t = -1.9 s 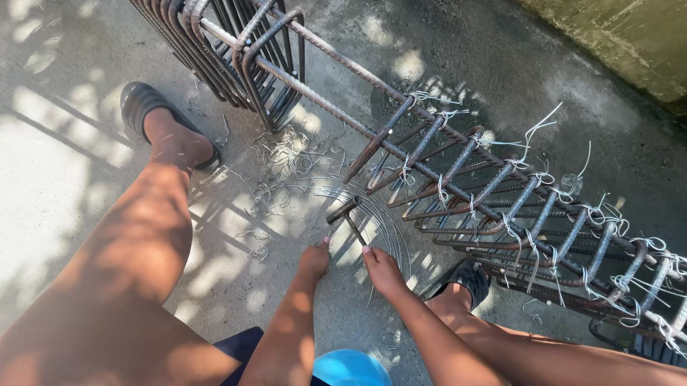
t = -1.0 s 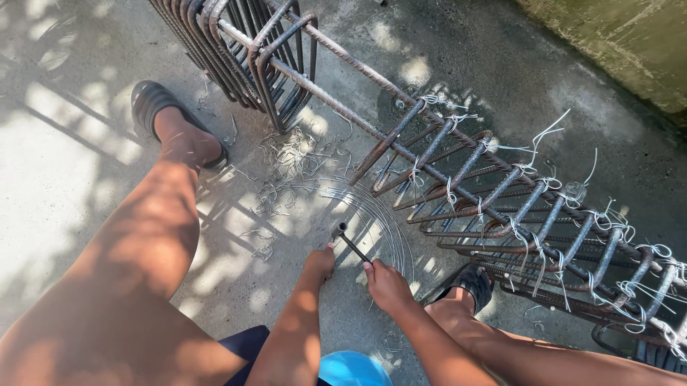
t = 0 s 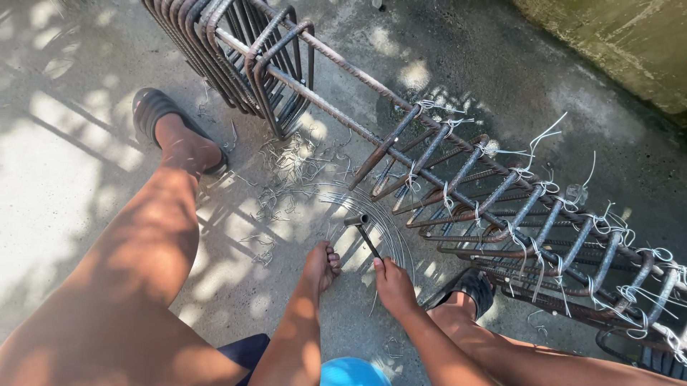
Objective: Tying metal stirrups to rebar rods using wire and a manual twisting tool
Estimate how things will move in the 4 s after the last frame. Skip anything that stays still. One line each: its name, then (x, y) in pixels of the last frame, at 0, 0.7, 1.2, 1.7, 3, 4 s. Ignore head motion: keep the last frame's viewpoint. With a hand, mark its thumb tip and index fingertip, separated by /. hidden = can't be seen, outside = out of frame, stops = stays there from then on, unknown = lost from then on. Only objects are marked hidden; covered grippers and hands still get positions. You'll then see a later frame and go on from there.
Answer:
T-shaped metal wire twisting tool: (365, 235) (350, 243) (373, 241) (371, 241) (371, 237) (349, 239)
left hand: (324, 240)/(328, 250) (322, 242)/(330, 250) (319, 241)/(325, 235) (321, 245)/(323, 243) (315, 235)/(313, 237) (311, 238)/(311, 244)

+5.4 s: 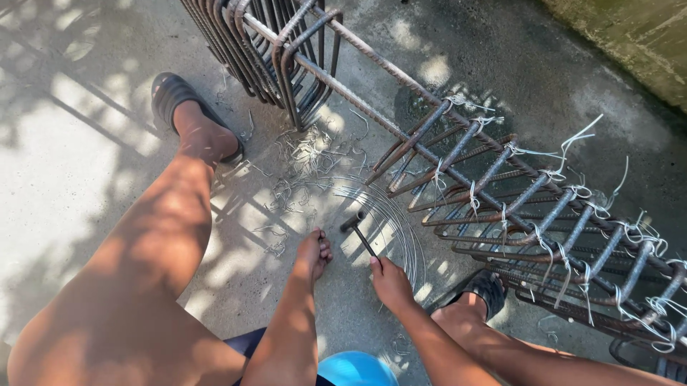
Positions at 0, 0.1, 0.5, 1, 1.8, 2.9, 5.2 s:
T-shaped metal wire twisting tool: (361, 235) (369, 236) (400, 232) (496, 322) stops
short kinked piece of tie wire: (323, 233) (319, 233) (333, 221) (355, 239) (407, 269) (443, 338) hidden
left hand: (312, 228)/(322, 235) (308, 226)/(322, 239) (327, 225)/(334, 230) (347, 251)/(347, 253) (355, 284)/(340, 249) (431, 338)/outside (262, 373)/(280, 366)
right hand: (373, 259)/(376, 273) (380, 263)/(383, 275) (395, 266)/(403, 246) (360, 229)/(354, 236) (417, 277)/(414, 295) (453, 341)/(483, 346) outside

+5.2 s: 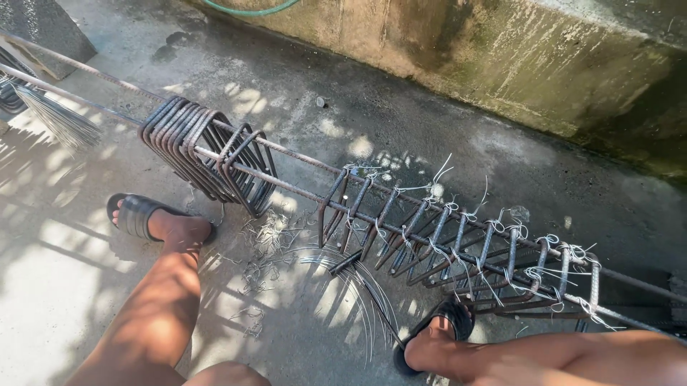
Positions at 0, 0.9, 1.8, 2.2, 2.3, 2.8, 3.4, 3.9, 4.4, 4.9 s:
short kinked piece of tie wire: hidden (395, 201) (419, 205) (433, 213) (446, 229) (457, 264) (433, 215) (433, 212) (470, 247) (424, 204)
left hand: (236, 375)/(251, 372) (333, 208)/(329, 199) (390, 207)/(388, 200) (419, 210)/(414, 219) (429, 228)/(424, 234) (432, 277)/(431, 287) (408, 219)/(408, 233) (412, 211)/(407, 223) (424, 255)/(385, 266) (386, 219)/(367, 236)
right hand: (505, 350)/(452, 360) (480, 226)/(450, 238) (462, 211)/(446, 212) (451, 219)/(487, 228) (466, 237)/(511, 240) (481, 261)/(530, 250) (456, 216)/(491, 230) (457, 218)/(487, 231) (513, 248)/(570, 245) (462, 203)/(490, 207)

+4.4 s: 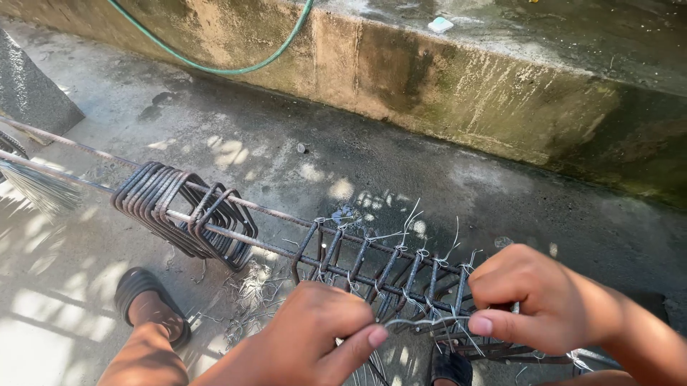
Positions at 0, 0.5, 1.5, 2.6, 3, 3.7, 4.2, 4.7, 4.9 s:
short kinked piece of tie wire: (425, 322) (387, 267) (388, 274) (383, 247) (410, 265) (403, 273) (394, 238) (401, 230) (403, 223)
left hand: (379, 333)/(342, 345) (350, 285)/(333, 302) (342, 287)/(326, 297) (307, 249)/(307, 254) (320, 276)/(311, 300) (303, 281)/(290, 300) (308, 286)/(310, 280) (346, 242)/(329, 258) (344, 234)/(330, 248)
right hand: (467, 320)/(523, 315) (424, 265)/(451, 268) (434, 276)/(464, 286) (468, 264)/(495, 277) (507, 251)/(534, 265) (499, 256)/(510, 272) (494, 247)/(475, 236) (453, 229)/(475, 238) (460, 218)/(484, 231)

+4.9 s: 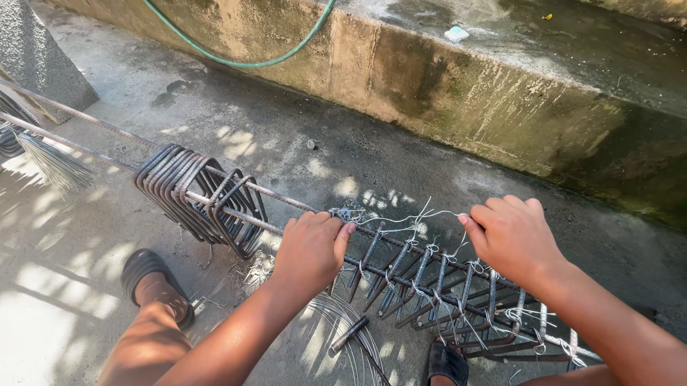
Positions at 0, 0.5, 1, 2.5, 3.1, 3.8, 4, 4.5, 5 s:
short kinked piece of tie wire: (408, 219) (409, 221) (390, 249) (403, 256) (450, 291) (436, 262) (433, 251) (433, 253) (437, 265)
left hand: (351, 227)/(337, 239) (348, 227)/(335, 244) (305, 252)/(304, 253) (327, 272)/(317, 285) (369, 315)/(341, 319) (363, 291)/(351, 260) (355, 272)/(348, 245) (357, 260)/(336, 261) (367, 286)/(341, 296)
right hand: (463, 217)/(485, 230) (469, 216)/(490, 236) (483, 253)/(469, 251) (491, 241)/(474, 236) (526, 236)/(549, 265) (515, 223)/(535, 257) (509, 219)/(525, 251) (505, 228)/(535, 251) (500, 233)/(531, 250)

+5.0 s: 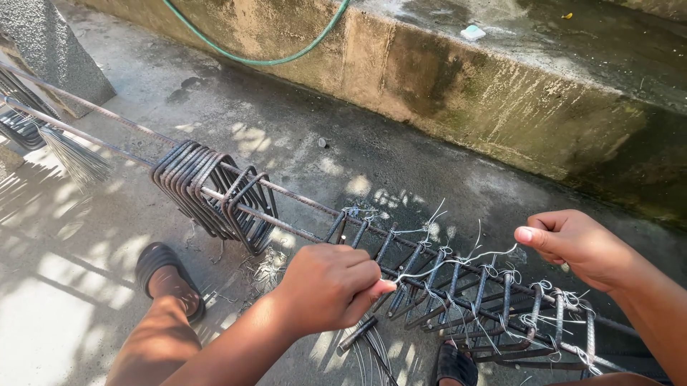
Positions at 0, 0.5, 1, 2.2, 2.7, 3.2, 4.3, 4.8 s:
short kinked piece of tie wire: (456, 261) (441, 228) (463, 262) (436, 266) (433, 251) (434, 266) (423, 245) (410, 252)
left hand: (388, 279)/(361, 288) (361, 239)/(337, 257) (363, 268)/(331, 279) (346, 286)/(353, 282) (336, 268)/(360, 247) (344, 271)/(365, 250) (355, 241)/(333, 270) (351, 249)/(330, 272)
right hand: (520, 231)/(552, 249) (523, 225)/(550, 248) (559, 241)/(585, 261) (506, 249)/(530, 260) (501, 241)/(531, 254) (500, 267)/(532, 275) (494, 248)/(517, 266) (475, 248)/(501, 272)

